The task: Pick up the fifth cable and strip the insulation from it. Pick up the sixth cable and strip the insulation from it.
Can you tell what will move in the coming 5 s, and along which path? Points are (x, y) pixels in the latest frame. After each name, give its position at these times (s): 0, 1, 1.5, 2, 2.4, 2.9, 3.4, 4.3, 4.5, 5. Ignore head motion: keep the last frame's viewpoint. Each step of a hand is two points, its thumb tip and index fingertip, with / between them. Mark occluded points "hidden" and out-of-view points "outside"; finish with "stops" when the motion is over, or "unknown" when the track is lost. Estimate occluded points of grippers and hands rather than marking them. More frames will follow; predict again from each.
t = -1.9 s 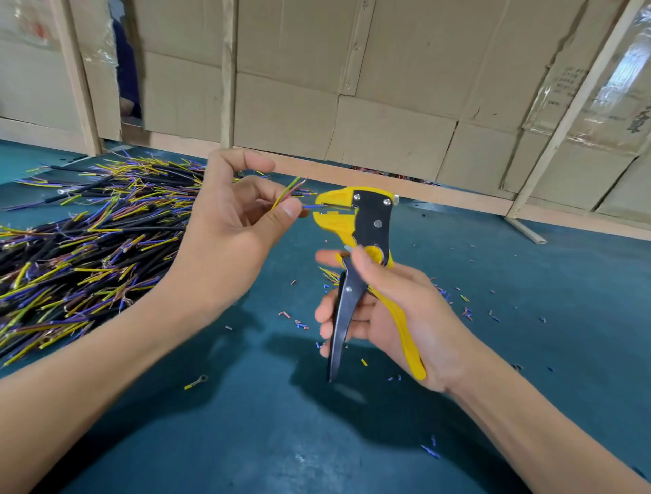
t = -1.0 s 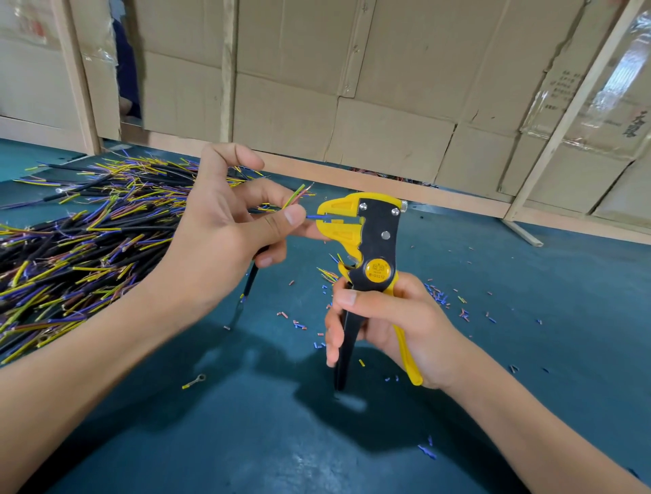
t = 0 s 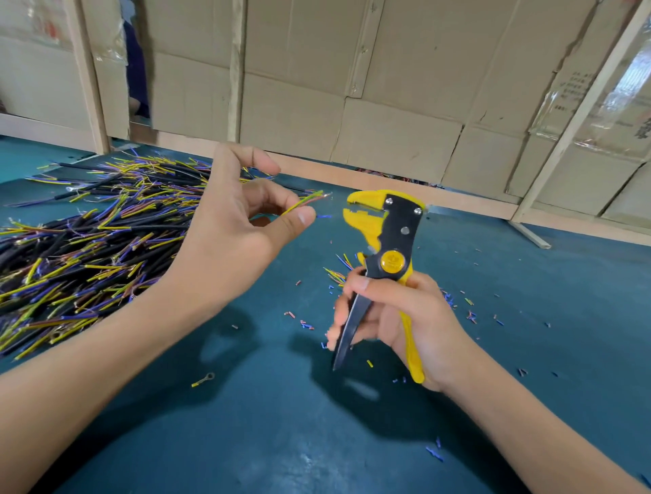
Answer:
yellow and black wire stripper: (392, 262) (487, 224) (485, 230) (446, 241) (461, 225) (454, 231) (466, 232) (409, 252) (410, 251) (420, 246)
short black three-core cable: (283, 214) (284, 313) (336, 313) stops
short black three-core cable: hidden hidden hidden (252, 228) (338, 225) (339, 254) (327, 197) (304, 213) (306, 209) (304, 200)
left hand: (311, 210)/(277, 172) (291, 320)/(311, 307) (281, 265)/(304, 228) (244, 217)/(241, 213) (285, 241)/(342, 207) (342, 259)/(346, 234) (321, 226)/(336, 231) (334, 252)/(338, 230) (335, 253)/(341, 230) (336, 250)/(345, 225)
right hand: (349, 287)/(345, 298) (464, 223)/(458, 244) (465, 226)/(459, 246) (431, 237)/(436, 260) (398, 243)/(400, 245) (384, 255)/(394, 246) (408, 241)/(412, 247) (347, 288)/(359, 277) (352, 287)/(359, 276) (362, 275)/(366, 267)

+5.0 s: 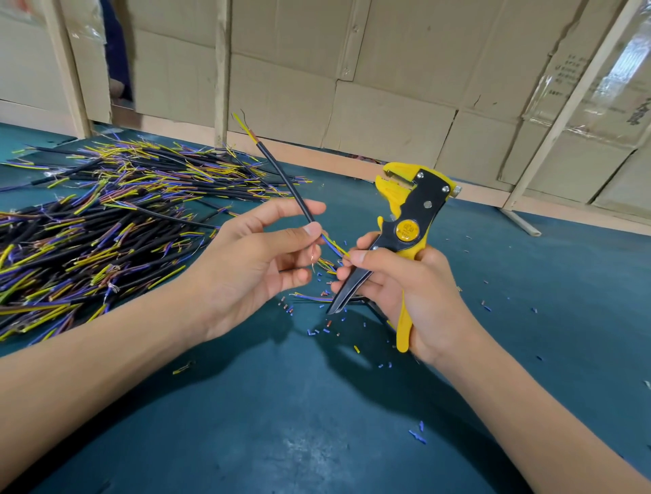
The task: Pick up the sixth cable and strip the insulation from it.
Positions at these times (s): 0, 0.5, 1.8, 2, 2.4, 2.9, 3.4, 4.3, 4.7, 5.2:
yellow and black wire stripper: (407, 230) (405, 232) (376, 252) (377, 252) (377, 254) (379, 255) (389, 245) (392, 245) (393, 244) (408, 233)
short black three-core cable: (288, 183) (295, 188) (236, 189) (234, 189) (240, 190) (240, 190) (242, 191) (240, 180) (212, 187) (213, 187)
left hand: (321, 234)/(331, 209) (320, 238)/(335, 217) (289, 189)/(306, 206) (293, 190)/(308, 208) (300, 193)/(314, 210) (304, 195)/(320, 217) (305, 200)/(321, 222) (316, 208)/(318, 213) (303, 188)/(304, 198) (300, 192)/(303, 200)
right hand: (349, 260)/(352, 252) (348, 264)/(351, 254) (336, 269)/(332, 285) (336, 269)/(337, 287) (334, 272)/(336, 294) (334, 279)/(338, 298) (354, 277)/(365, 297) (355, 277)/(368, 298) (363, 280)/(371, 299) (359, 247)/(341, 252)

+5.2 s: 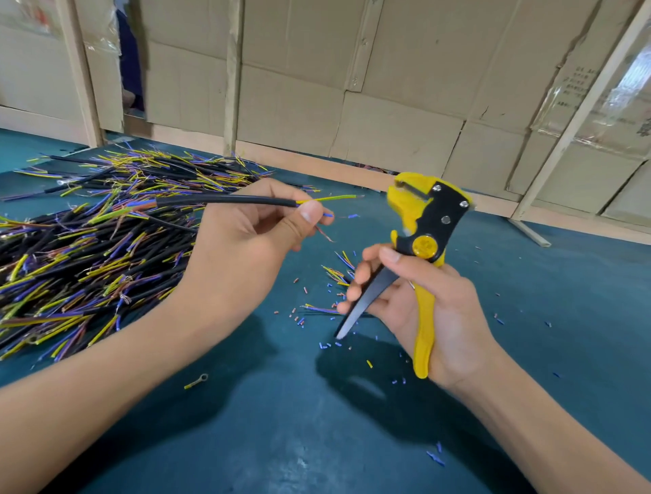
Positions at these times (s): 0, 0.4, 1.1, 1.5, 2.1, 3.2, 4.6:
yellow and black wire stripper: (424, 247) (433, 243) (428, 248) (433, 248) (422, 251) (387, 275) (380, 279)
short black three-core cable: (229, 199) (267, 225) (272, 226) (273, 227) (261, 211) (256, 211) (243, 197)
left hand: (315, 205)/(318, 213) (337, 237)/(335, 242) (339, 249)/(347, 259) (339, 242)/(346, 251) (310, 207)/(323, 215) (315, 210)/(321, 198) (288, 200)/(295, 190)
right hand: (374, 260)/(356, 265) (368, 256)/(361, 266) (364, 270)/(356, 279) (368, 266)/(363, 275) (362, 263)/(356, 276) (329, 300)/(334, 313) (366, 285)/(405, 301)

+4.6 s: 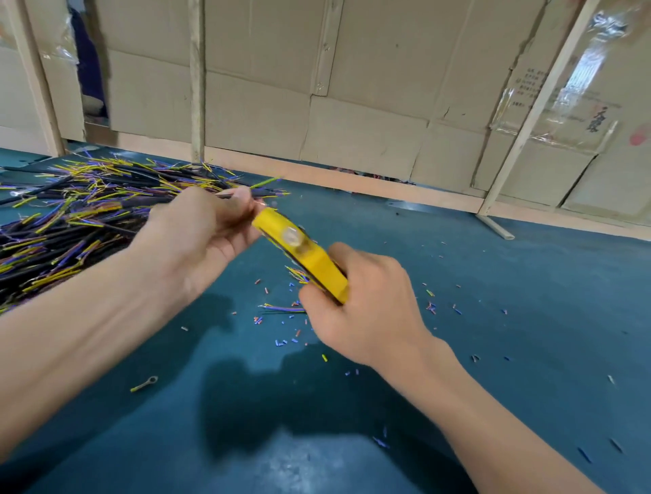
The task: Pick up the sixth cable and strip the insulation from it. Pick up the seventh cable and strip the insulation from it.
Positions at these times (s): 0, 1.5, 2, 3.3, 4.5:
yellow and black wire stripper: (323, 273) (346, 285) (348, 275) (414, 251) (379, 257)
short black three-core cable: (178, 199) (304, 271) stops
short black three-core cable: hidden (184, 237) (259, 228) (293, 235) (268, 196)
left hand: (242, 201)/(247, 192) (165, 248)/(159, 233) (237, 238)/(255, 220) (282, 241)/(301, 225) (296, 254)/(305, 225)
right hand: (311, 280)/(347, 293) (344, 303)/(358, 292) (358, 280)/(368, 268) (363, 245)/(350, 239) (321, 263)/(329, 255)

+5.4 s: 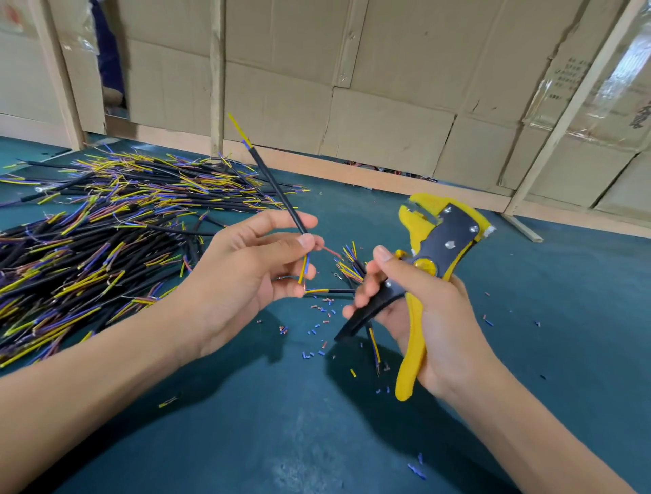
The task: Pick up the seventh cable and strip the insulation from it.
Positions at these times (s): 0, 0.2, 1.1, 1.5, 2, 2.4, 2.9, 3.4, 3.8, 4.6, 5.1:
yellow and black wire stripper: (424, 269) (396, 281) (374, 278) (379, 282) (379, 285) (379, 286) (379, 283) (376, 282) (375, 285) (375, 284) (380, 288)
short black three-core cable: (277, 188) (258, 184) (240, 179) (243, 181) (235, 178) (231, 180) (231, 178) (220, 177) (227, 178) stops
left hand: (311, 245)/(320, 226) (303, 227)/(310, 206) (296, 217)/(300, 199) (301, 219)/(306, 200) (299, 219)/(300, 203) (299, 218)/(298, 206) (301, 217)/(298, 212) (294, 213)/(292, 204) (299, 217)/(297, 209) (299, 213)/(298, 208) (304, 217)/(304, 212)
right hand: (369, 256)/(362, 275) (342, 287)/(343, 294) (333, 285)/(305, 299) (333, 298)/(329, 324) (328, 300)/(322, 326) (327, 303)/(324, 327) (330, 298)/(324, 319) (335, 294)/(328, 307) (330, 295)/(327, 309) (329, 295)/(325, 310) (335, 302)/(338, 318)

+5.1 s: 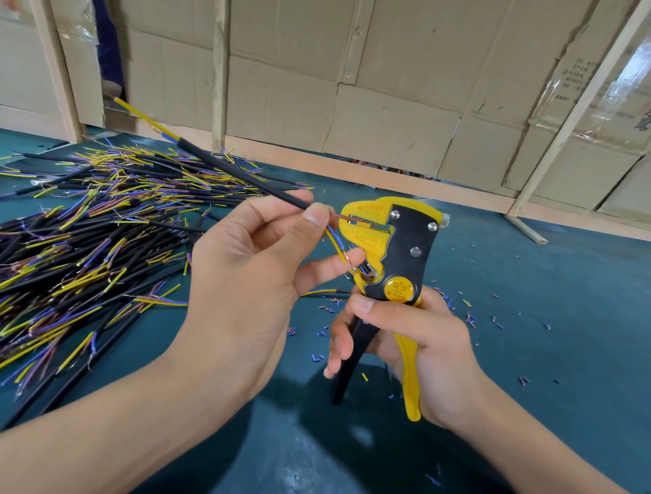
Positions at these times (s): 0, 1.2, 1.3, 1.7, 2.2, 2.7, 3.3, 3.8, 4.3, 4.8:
yellow and black wire stripper: (399, 289) (407, 279) (408, 279) (407, 281) (413, 274) (398, 293) (399, 292) (401, 288) stops
short black three-core cable: (242, 175) (250, 179) (249, 179) (243, 194) (228, 201) (250, 213) (234, 202) (217, 208) (222, 207) (241, 189)
left hand: (319, 214)/(319, 209) (314, 222)/(312, 219) (317, 216)/(315, 215) (317, 221)/(316, 215) (308, 208)/(317, 199) (324, 206)/(335, 196) (319, 210)/(331, 211) (318, 202)/(318, 206) (328, 206)/(325, 210) (336, 222)/(333, 192)
right hand: (351, 304)/(354, 321) (354, 308)/(372, 337) (356, 307)/(371, 333) (357, 314)/(376, 342) (356, 289)/(351, 300) (353, 300)/(348, 314) (363, 292)/(365, 315) (360, 294)/(363, 315) (359, 301)/(359, 317) (359, 300)/(361, 314)

